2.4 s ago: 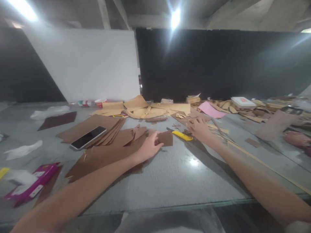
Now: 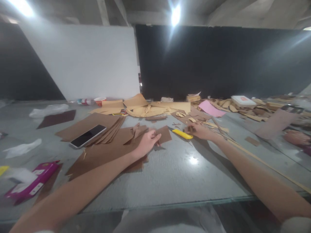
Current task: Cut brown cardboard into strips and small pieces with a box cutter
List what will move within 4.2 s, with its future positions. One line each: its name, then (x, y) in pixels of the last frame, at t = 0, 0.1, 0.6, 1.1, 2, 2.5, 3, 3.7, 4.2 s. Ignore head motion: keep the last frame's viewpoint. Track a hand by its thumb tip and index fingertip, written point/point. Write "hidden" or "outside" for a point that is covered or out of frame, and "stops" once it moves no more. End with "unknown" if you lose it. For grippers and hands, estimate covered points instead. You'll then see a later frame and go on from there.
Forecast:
brown cardboard rectangle: (164, 135) (163, 135) (163, 134) (163, 135) (165, 141) (167, 142) (167, 144) stops
small brown cardboard piece: hidden hidden (187, 123) (184, 122) (167, 135) stops
left hand: (163, 135)/(158, 139) (163, 134)/(158, 139) (161, 134)/(155, 139) (164, 135)/(160, 138) (168, 142)/(170, 139) (166, 138)/(164, 137) (166, 140)/(164, 132) (167, 142)/(166, 136) (167, 141)/(166, 134)

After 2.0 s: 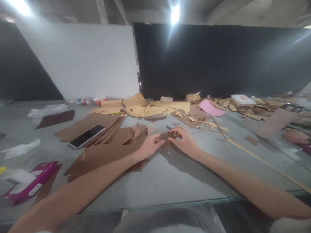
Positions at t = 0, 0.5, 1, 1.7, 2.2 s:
left hand: (168, 141)/(170, 139) (165, 138)/(163, 137) (165, 140)/(163, 132) (166, 142)/(165, 135) (166, 140)/(165, 134)

